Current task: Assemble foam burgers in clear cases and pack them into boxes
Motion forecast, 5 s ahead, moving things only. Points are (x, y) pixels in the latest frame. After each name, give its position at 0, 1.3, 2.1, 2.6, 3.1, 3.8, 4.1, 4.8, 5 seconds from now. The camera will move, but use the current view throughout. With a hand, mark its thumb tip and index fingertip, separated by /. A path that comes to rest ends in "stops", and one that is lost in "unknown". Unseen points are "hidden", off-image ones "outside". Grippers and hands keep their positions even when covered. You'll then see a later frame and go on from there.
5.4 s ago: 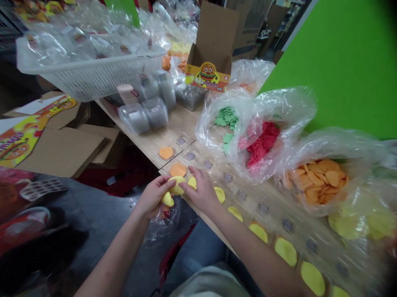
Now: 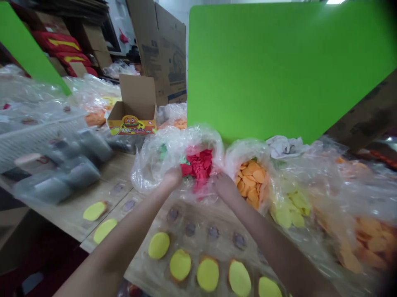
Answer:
bunch of red foam slices: (197, 169) (195, 168) (188, 168) (182, 179) (170, 214) (172, 250) (126, 269) (51, 212) (68, 225)
red foam slice: hidden hidden hidden hidden hidden (200, 233) (155, 250) (91, 212) (91, 210)
left hand: (188, 173)/(188, 171) (193, 159)/(198, 160) (183, 161)/(188, 163) (183, 171)/(183, 167) (167, 198)/(174, 195) (177, 228)/(187, 226) (141, 260)/(141, 238) (68, 214)/(61, 214) (70, 233)/(69, 231)
right hand: (213, 182)/(210, 177) (197, 179)/(198, 169) (193, 172)/(195, 162) (192, 176)/(194, 176) (179, 196)/(182, 188) (204, 225)/(202, 222) (153, 251)/(154, 244) (96, 207)/(98, 202) (96, 218)/(97, 207)

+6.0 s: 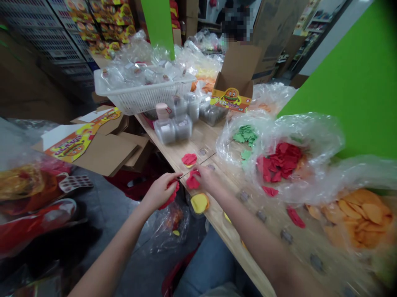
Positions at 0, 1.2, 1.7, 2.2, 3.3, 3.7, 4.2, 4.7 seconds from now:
bunch of red foam slices: (170, 195) (214, 204) (290, 266) (218, 256) (181, 220) (180, 215) (194, 220) (210, 225)
red foam slice: (295, 217) hidden (297, 227) (226, 226) (201, 204) (198, 201) (202, 193) (204, 194)
left hand: (177, 183)/(182, 175) (221, 193)/(220, 185) (308, 244)/(299, 236) (222, 236)/(226, 239) (198, 203)/(196, 203) (188, 209)/(190, 200) (189, 214)/(203, 200) (202, 202)/(206, 202)

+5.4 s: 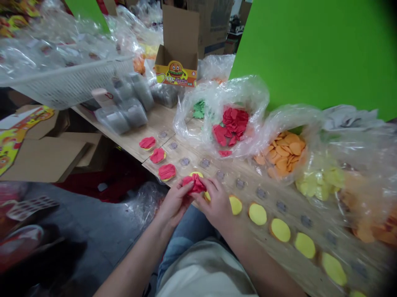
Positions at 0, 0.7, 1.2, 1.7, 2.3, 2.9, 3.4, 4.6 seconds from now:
bunch of red foam slices: (191, 185) (172, 201) (176, 196) (180, 191) (206, 195) (191, 198) hidden hidden
red foam slice: (198, 184) (194, 180) (198, 176) stops
left hand: (194, 183)/(193, 179) (180, 189)/(181, 181) (188, 196)/(199, 182) (187, 179)/(188, 172) (214, 189)/(213, 184) (205, 196)/(208, 192) (217, 205)/(221, 187) unknown
right hand: (198, 191)/(198, 179) (196, 176)/(194, 175) (203, 180)/(202, 176) (201, 191)/(199, 179) (227, 201)/(219, 190) (220, 193)/(220, 184) (224, 196)/(221, 188) (223, 206)/(221, 193)

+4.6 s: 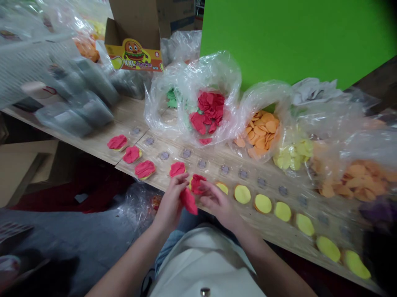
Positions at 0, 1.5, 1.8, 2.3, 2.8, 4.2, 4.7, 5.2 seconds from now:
bunch of red foam slices: (197, 122) (197, 122) (197, 122) (199, 117) (239, 167) (242, 196) (234, 196) (221, 196)
red foam slice: hidden hidden hidden hidden hidden (247, 187) (248, 187) (237, 193)
right hand: (205, 194)/(203, 183) (226, 204)/(222, 194) (234, 166)/(228, 161) (229, 134)/(225, 134) (255, 163)/(250, 156) (263, 188)/(255, 183) (265, 184)/(257, 184) (245, 190)/(243, 187)

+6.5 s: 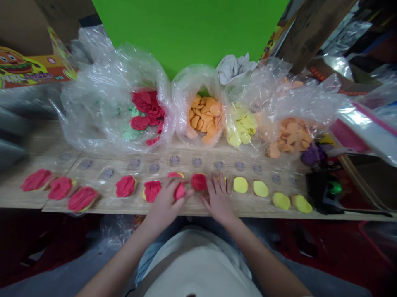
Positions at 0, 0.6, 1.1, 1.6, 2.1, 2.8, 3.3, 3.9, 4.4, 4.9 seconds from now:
bunch of red foam slices: (180, 191) (209, 179) (203, 180) (207, 181) (200, 193) (207, 194) (224, 177) (229, 180) (229, 181) (223, 176)
red foam slice: hidden hidden hidden (212, 182) (222, 186) (221, 183) hidden hidden hidden hidden
left hand: (189, 192)/(191, 181) (198, 173)/(206, 171) (202, 175)/(202, 176) (203, 176)/(202, 176) (210, 193)/(210, 185) (213, 179)/(214, 180) (220, 181)/(221, 172) (228, 190)/(232, 176) (225, 188)/(228, 178) (218, 178)/(218, 178)
right hand: (202, 195)/(206, 176) (216, 181)/(210, 178) (214, 190)/(210, 186) (220, 197)/(216, 184) (225, 183)/(223, 176) (225, 194)/(228, 178) (222, 182)/(222, 171) (236, 180)/(227, 181) (235, 180)/(227, 180) (238, 175)/(229, 173)

